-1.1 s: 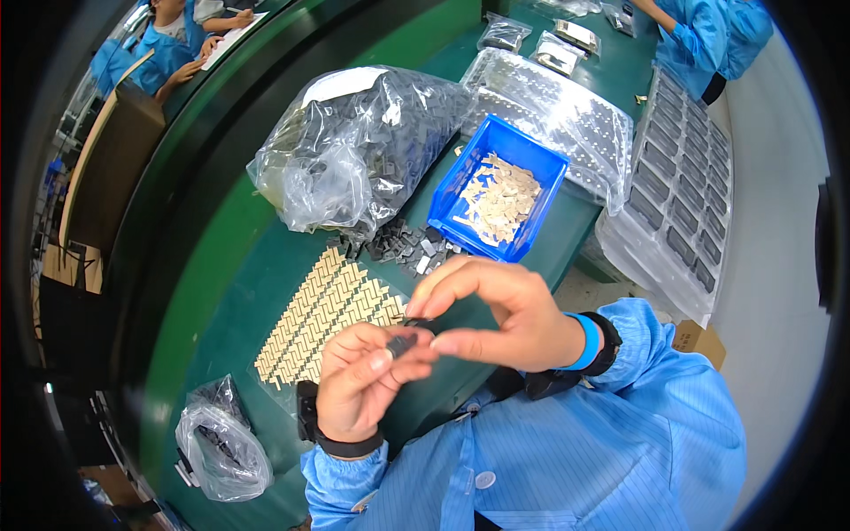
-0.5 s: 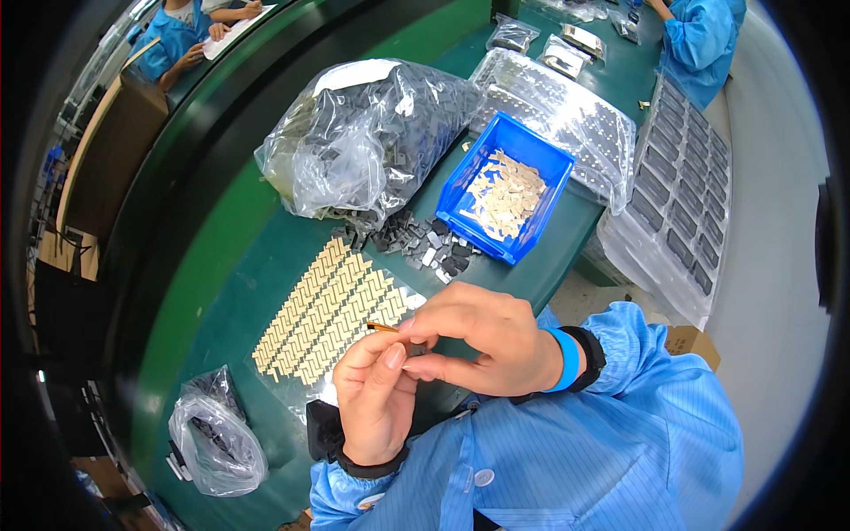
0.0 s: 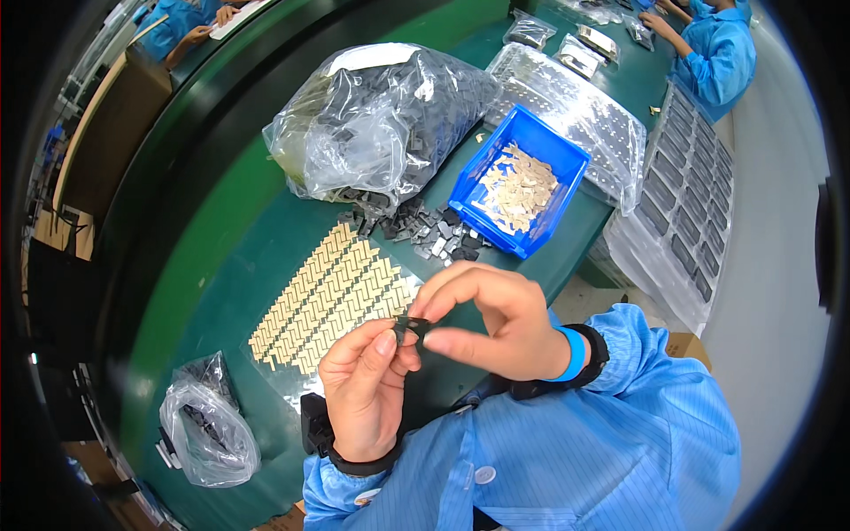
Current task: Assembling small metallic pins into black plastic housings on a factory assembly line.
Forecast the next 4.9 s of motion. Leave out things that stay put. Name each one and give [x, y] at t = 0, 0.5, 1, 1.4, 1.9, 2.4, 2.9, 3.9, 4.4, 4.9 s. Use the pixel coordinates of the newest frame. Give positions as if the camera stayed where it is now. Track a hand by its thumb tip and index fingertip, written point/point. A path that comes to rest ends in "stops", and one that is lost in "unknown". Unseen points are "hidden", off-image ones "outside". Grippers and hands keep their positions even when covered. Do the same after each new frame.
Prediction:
thin black adhesive strip: [417, 325] [398, 329] [392, 322] [394, 325] [400, 332] [396, 334] [396, 339] [404, 320] [393, 326] [393, 324]
left hand: [380, 344]/[389, 322] [398, 357]/[391, 322] [401, 354]/[386, 319] [403, 356]/[387, 321] [395, 357]/[389, 327] [393, 359]/[389, 331] [392, 363]/[388, 339] [387, 351]/[382, 323] stops
right hand: [431, 342]/[430, 318] [418, 334]/[414, 334] [416, 332]/[414, 329] [418, 334]/[416, 332] [420, 345]/[421, 340] [420, 345]/[418, 339] [417, 349]/[421, 342] [424, 329]/[424, 324] [415, 334]/[415, 334] [415, 328]/[417, 330]

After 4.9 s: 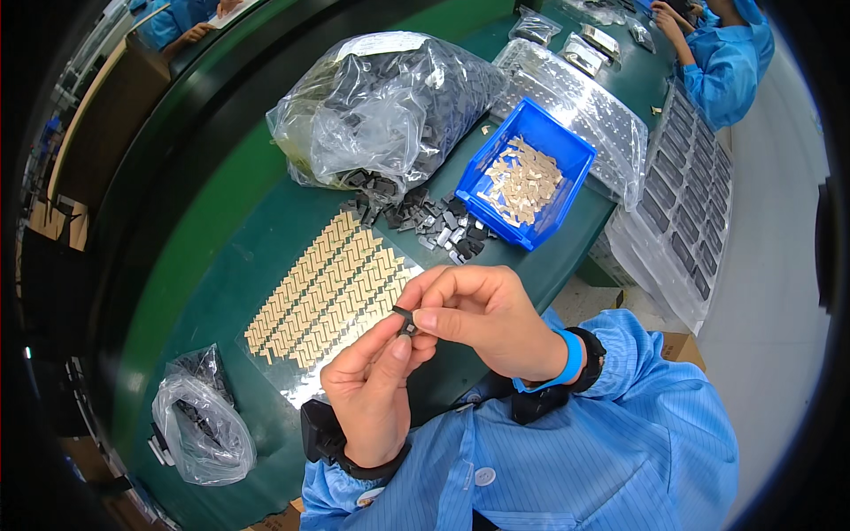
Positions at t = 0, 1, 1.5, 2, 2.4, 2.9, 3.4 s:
small black plastic housing: [408, 329] [409, 335] [409, 336] [408, 335] [401, 338] [415, 361] [409, 374]
thin black adhesive strip: [402, 313] [402, 321] [402, 322] [401, 323] [397, 326] [412, 360] [407, 372]
left hand: [396, 343]/[394, 311] [393, 346]/[395, 321] [395, 348]/[398, 323] [395, 348]/[395, 325] [398, 355]/[376, 316] [417, 371]/[381, 320] [412, 381]/[393, 339]

